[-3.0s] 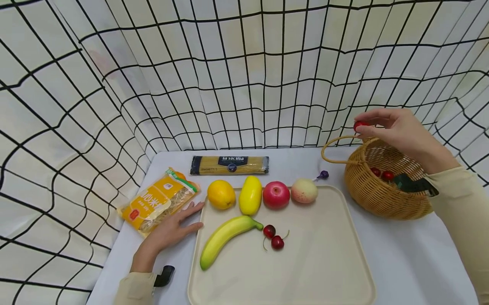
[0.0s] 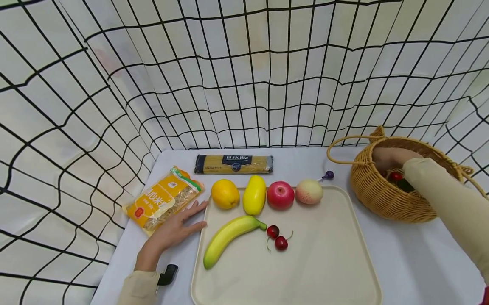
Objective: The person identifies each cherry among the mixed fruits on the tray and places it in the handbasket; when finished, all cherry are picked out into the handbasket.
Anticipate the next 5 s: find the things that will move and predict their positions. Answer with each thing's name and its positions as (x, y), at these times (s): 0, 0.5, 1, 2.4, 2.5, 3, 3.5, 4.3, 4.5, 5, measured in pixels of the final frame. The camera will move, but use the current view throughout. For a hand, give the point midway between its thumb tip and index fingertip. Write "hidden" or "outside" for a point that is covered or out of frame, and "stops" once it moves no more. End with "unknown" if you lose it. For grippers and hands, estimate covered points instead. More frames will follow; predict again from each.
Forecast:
dark red cherry: (281, 243) (281, 243) (281, 243) (281, 243) (281, 243) (281, 243) (281, 243) (281, 245) (283, 246) (287, 231)

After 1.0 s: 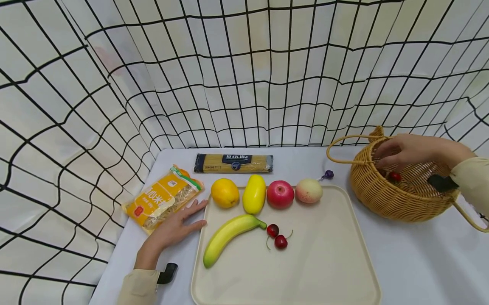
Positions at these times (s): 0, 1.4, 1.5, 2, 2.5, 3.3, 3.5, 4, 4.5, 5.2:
dark red cherry: (280, 241) (280, 241) (280, 241) (280, 241) (281, 242) (281, 244) (283, 245) (287, 230) (298, 206) (313, 182)
right hand: (364, 161) (299, 214) (293, 221) (270, 243) (269, 243) (270, 246) (271, 246) (276, 232) (288, 209) (301, 186)

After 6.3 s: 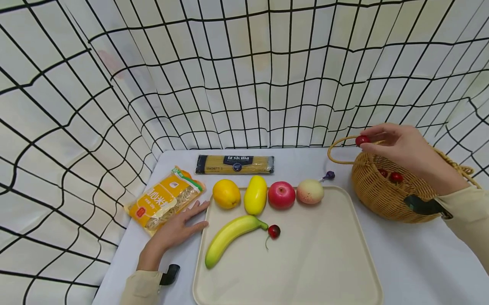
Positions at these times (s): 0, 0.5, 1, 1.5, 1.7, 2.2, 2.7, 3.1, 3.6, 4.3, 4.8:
dark red cherry: (361, 141) (394, 141) (395, 153) hidden hidden hidden hidden hidden hidden hidden hidden
right hand: (351, 143) (380, 142) (380, 155) (381, 171) (384, 173) (373, 178) (372, 179) (371, 175) (375, 166) (373, 152) (322, 184)

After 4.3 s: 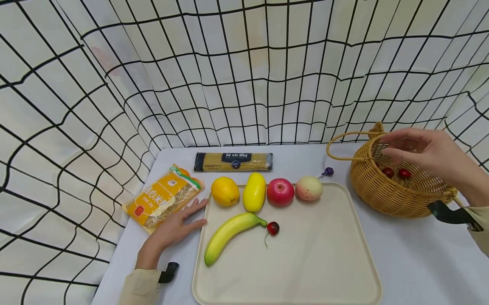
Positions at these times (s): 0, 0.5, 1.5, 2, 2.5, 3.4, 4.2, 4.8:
red and black cherry: (273, 228) (273, 228) (272, 227) (271, 227) (271, 225) (279, 207) (305, 182) (333, 161)
right hand: (372, 148) (321, 181) (258, 230) (258, 230) (259, 227) (266, 210) (293, 186) (319, 164)

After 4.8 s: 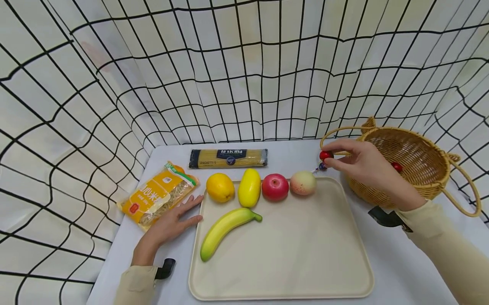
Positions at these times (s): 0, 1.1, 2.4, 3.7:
red and black cherry: (326, 156) (371, 131) hidden hidden
right hand: (313, 159) (360, 133) (362, 161) (363, 158)

